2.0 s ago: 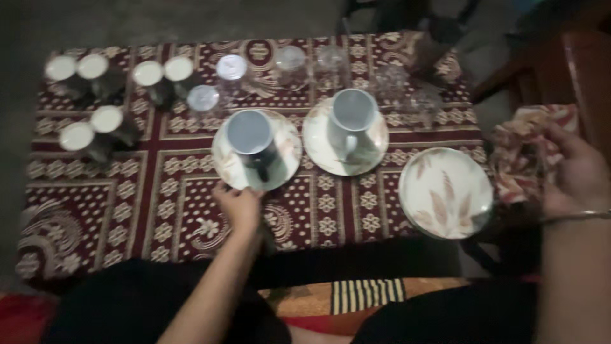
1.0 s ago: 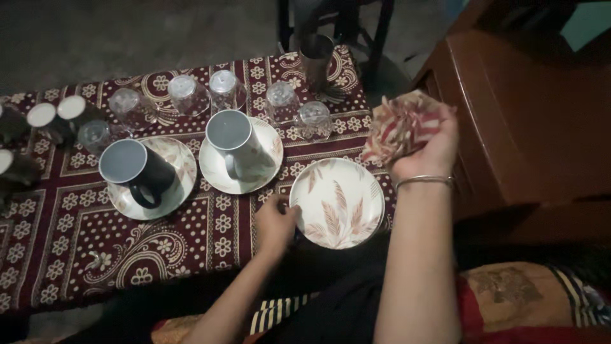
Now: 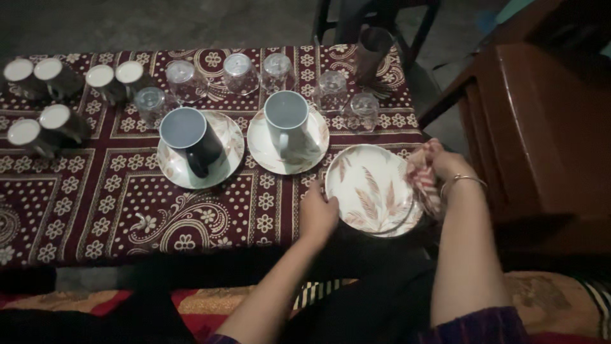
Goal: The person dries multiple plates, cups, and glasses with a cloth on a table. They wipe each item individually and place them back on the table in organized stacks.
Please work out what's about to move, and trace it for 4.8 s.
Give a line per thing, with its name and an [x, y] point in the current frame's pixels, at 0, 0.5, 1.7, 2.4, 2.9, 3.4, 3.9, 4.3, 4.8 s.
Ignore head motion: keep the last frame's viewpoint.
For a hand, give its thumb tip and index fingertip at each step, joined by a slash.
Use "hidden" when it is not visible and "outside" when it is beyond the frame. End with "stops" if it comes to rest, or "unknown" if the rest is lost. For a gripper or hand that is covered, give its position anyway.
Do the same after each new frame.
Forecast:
red and cream zigzag cloth: [424, 179] [392, 193] [325, 135] [370, 106] [352, 130] [404, 102] [370, 101] [325, 122] [410, 127]
white leaf-patterned plate: [369, 188] [331, 212] [231, 212] [328, 153] [333, 164] [335, 115] [313, 122] [349, 102] [374, 131]
white leaf-patterned plate: [403, 222] [361, 249] [249, 208] stops
left hand: [333, 196]/[325, 182] [296, 229]/[288, 213] [205, 209]/[206, 204] [299, 132]/[299, 114] [322, 149]/[319, 142] [264, 121]/[281, 123] [276, 119]/[287, 107] [319, 127]/[333, 109] [342, 144]/[357, 138]
right hand: [431, 145]/[419, 150] [377, 165]/[370, 169] [331, 128]/[322, 119] [364, 122]/[356, 115] [355, 121]/[343, 120] [390, 93]/[378, 87] [357, 132]/[352, 108] [326, 118]/[310, 83] [427, 108]/[405, 109]

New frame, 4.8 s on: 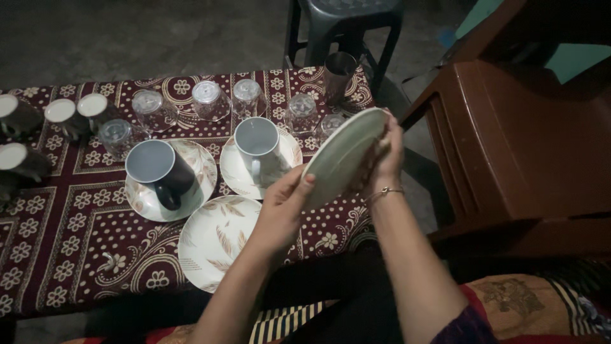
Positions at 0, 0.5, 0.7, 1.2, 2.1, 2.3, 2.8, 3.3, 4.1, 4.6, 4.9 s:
red and cream zigzag cloth: [380, 148] [401, 137] [318, 150] [278, 150] [444, 136] [441, 138] [417, 135] [351, 150] [409, 161] [438, 165] [446, 162]
white leaf-patterned plate: [344, 158] [304, 181] [300, 173] [302, 181] [361, 195] [362, 198] [356, 197] [347, 204] [347, 204] [357, 193] [371, 207]
white leaf-patterned plate: [221, 242] [221, 242] [221, 242] [221, 242] [221, 242] [221, 242] [221, 242] [233, 250] [241, 246] stops
left hand: [312, 174]/[327, 165] [263, 180]/[272, 175] [261, 174]/[263, 162] [259, 157]/[274, 160] [366, 220]/[389, 204] [368, 230]/[387, 216] [350, 234]/[364, 213] [246, 292]/[242, 260] [274, 294]/[269, 279] [368, 251]/[369, 197] [366, 241]/[379, 219]
right hand: [393, 129]/[374, 131] [440, 94]/[409, 110] [302, 163]/[301, 119] [272, 174]/[262, 136] [481, 121]/[453, 120] [475, 120]/[454, 115] [445, 116]/[426, 111] [357, 137]/[345, 148] [435, 131]/[415, 133] [466, 139]/[453, 130] [483, 137]/[459, 132]

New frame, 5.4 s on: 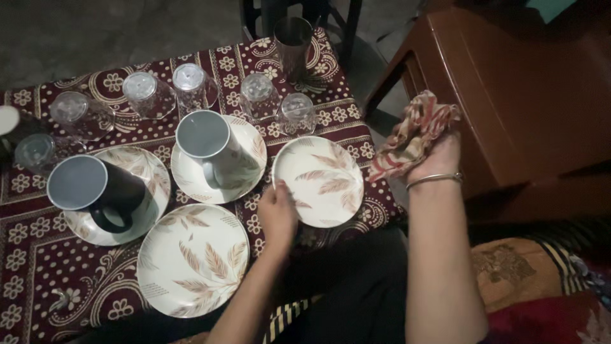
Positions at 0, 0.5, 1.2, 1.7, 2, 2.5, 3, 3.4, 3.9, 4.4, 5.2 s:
red and cream zigzag cloth: [415, 134] [401, 134] [277, 186] outside outside outside outside outside outside outside outside
white leaf-patterned plate: [193, 260] [193, 260] [205, 252] [88, 306] outside outside outside [8, 331] outside outside outside
left hand: [281, 181]/[290, 195] [241, 226]/[240, 218] [130, 264]/[134, 264] outside outside outside outside outside outside outside outside
right hand: [452, 108]/[424, 102] [429, 101]/[412, 97] [291, 148]/[265, 147] outside outside outside outside outside outside outside outside

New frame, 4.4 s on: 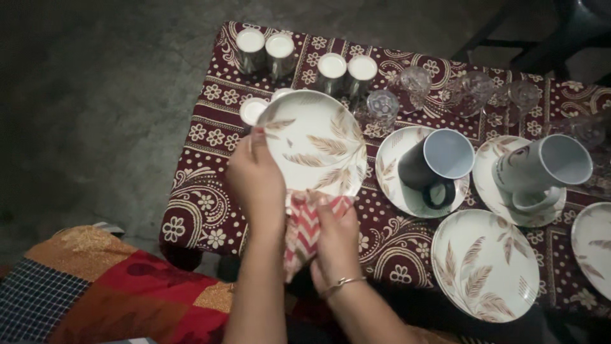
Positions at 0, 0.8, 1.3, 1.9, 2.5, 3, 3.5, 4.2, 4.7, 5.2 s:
red and cream zigzag cloth: [305, 227] [366, 174] [393, 191] [385, 170] [378, 221] [320, 187] [320, 176] [316, 172] [323, 179] [326, 185]
white leaf-patterned plate: [310, 148] [333, 186] [354, 204] [348, 189] [312, 187] [324, 186] [325, 185] stops
left hand: [256, 127]/[268, 136] [282, 138]/[296, 150] [315, 155]/[317, 162] [305, 141]/[316, 156] [273, 150]/[269, 164] [275, 179]/[278, 175] [284, 175]/[282, 178] [283, 172]/[280, 179] [274, 175]/[276, 178] [278, 134]/[265, 127]
right hand: [322, 198]/[319, 194] [363, 135]/[350, 129] [381, 165]/[374, 163] [369, 139]/[359, 139] [395, 195]/[383, 186] [300, 214]/[295, 179] [297, 199]/[290, 167] [288, 194]/[288, 157] [301, 194]/[309, 154] [308, 77]/[326, 46]

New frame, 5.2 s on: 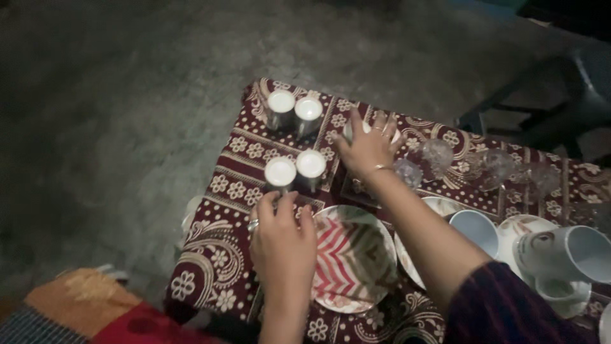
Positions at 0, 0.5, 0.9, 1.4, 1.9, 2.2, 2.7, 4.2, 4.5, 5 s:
small white-based cup: [280, 109] [280, 109] [280, 109] [280, 109] [268, 101] [267, 103] stops
small white-based cup: [307, 117] [307, 117] [307, 117] [307, 117] [294, 92] [291, 90] [291, 97] [300, 99] [300, 99] [294, 99]
small white-based cup: [354, 133] [361, 120] stops
small white-based cup: [390, 138] [398, 128] [398, 127] [394, 131] stops
small white-based cup: [310, 170] [310, 170] [310, 170] [310, 170] [310, 170] [310, 170] [310, 170] [395, 116] [395, 117] [389, 113]
left hand: [305, 209]/[290, 197] [305, 212]/[292, 198] [303, 209]/[290, 196] [297, 204]/[289, 195] [298, 206]/[290, 195] [300, 206]/[291, 195] [306, 203]/[294, 198] [310, 202]/[299, 198] [296, 206]/[294, 197] [274, 205]/[271, 191]
right hand: [335, 138]/[355, 109] [346, 124]/[370, 107] [344, 120]/[374, 102] [280, 120]/[310, 82] [261, 105]/[283, 83] [264, 111]/[277, 81] [293, 110]/[291, 79] [390, 130]/[401, 95] [388, 127]/[398, 95] [294, 114]/[299, 70]

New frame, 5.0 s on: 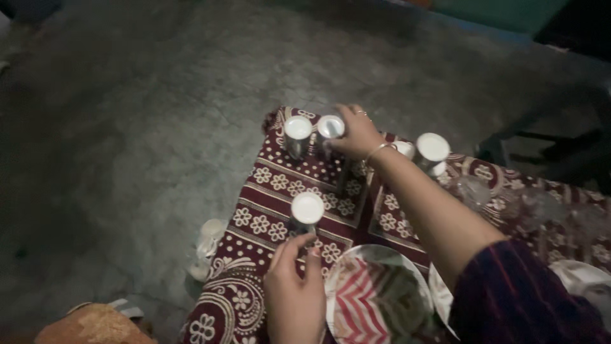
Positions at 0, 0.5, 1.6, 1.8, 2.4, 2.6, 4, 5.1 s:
small white-based cup: [306, 213] [306, 213] [319, 114] [317, 116] [313, 123] stops
left hand: [313, 248]/[309, 232] [321, 246]/[312, 231] [292, 232]/[287, 225] [294, 233]/[289, 223] [319, 240]/[309, 230] [357, 261]/[334, 239] [392, 298]/[374, 274] [394, 277]/[369, 244]
right hand: [326, 146]/[333, 102] [285, 145]/[297, 113] [316, 127]/[308, 94] [313, 130]/[307, 96] [376, 247]/[390, 206] [466, 336]/[472, 291] outside [465, 221]/[462, 176]

